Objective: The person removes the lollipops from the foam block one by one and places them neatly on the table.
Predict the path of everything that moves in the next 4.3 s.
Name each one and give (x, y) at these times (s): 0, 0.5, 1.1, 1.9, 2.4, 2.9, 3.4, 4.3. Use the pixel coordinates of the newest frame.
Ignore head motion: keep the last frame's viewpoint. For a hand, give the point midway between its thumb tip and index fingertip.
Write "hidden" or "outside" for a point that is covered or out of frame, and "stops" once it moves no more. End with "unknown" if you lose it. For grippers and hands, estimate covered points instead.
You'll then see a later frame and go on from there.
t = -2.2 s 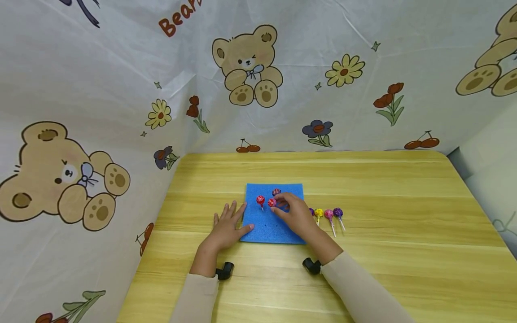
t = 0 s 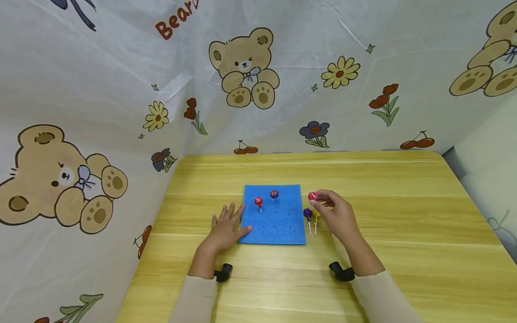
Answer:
pink lollipop: (312, 196) (333, 195) (344, 196) (346, 211) stops
right hand: (317, 198) (338, 196) (349, 197) (350, 212) (350, 215) (352, 215) (353, 214) (349, 200)

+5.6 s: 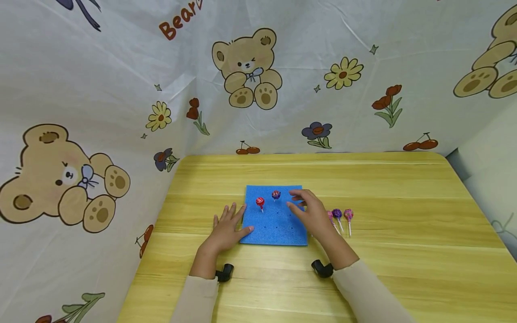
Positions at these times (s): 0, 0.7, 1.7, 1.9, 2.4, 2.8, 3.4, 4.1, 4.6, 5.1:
purple lollipop: (276, 195) (276, 195) (276, 195) (277, 193) (283, 190) (293, 189) (313, 188) (347, 192) (358, 199) (361, 208)
right hand: (292, 198) (279, 196) (279, 196) (280, 194) (287, 191) (296, 189) (317, 189) (352, 193) (364, 199) (366, 205)

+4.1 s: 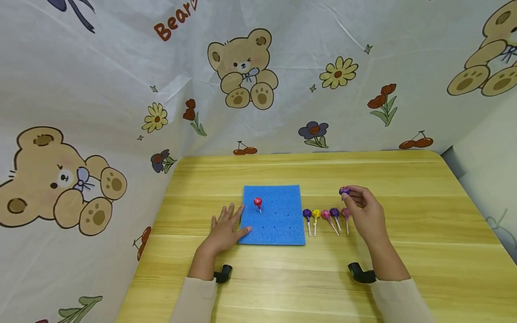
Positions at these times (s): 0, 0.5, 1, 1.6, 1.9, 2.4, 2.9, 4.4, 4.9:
purple lollipop: (344, 191) (355, 198) (358, 206) (357, 212) stops
right hand: (349, 192) (361, 198) (363, 204) (360, 211) (360, 211) (360, 212) (362, 212) (327, 200) (302, 203)

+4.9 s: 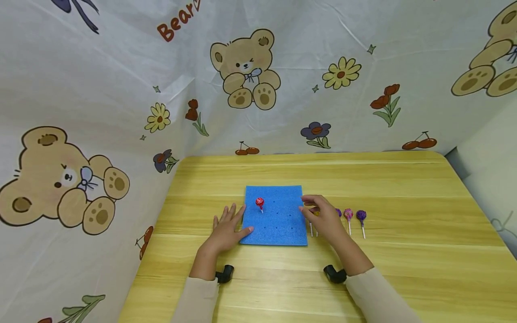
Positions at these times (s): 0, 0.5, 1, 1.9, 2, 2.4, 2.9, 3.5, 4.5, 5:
red lollipop: (259, 202) (259, 202) (259, 202) (259, 202) (259, 202) (259, 199) (264, 198) (279, 197) (316, 193) (339, 193)
right hand: (304, 204) (285, 204) (270, 205) (262, 204) (262, 204) (262, 202) (268, 200) (283, 199) (321, 194) (344, 195)

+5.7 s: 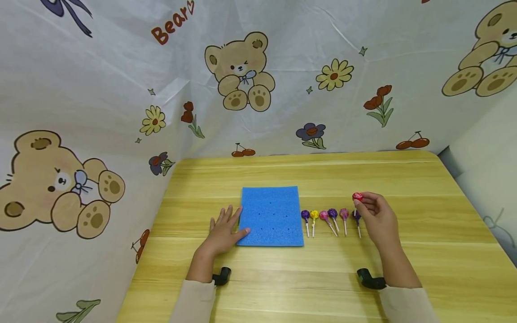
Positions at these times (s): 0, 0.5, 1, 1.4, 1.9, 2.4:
red lollipop: (357, 196) (368, 201) (368, 209) (368, 213) (367, 214) hidden
right hand: (362, 198) (374, 203) (375, 211) (375, 215) (373, 217) unknown

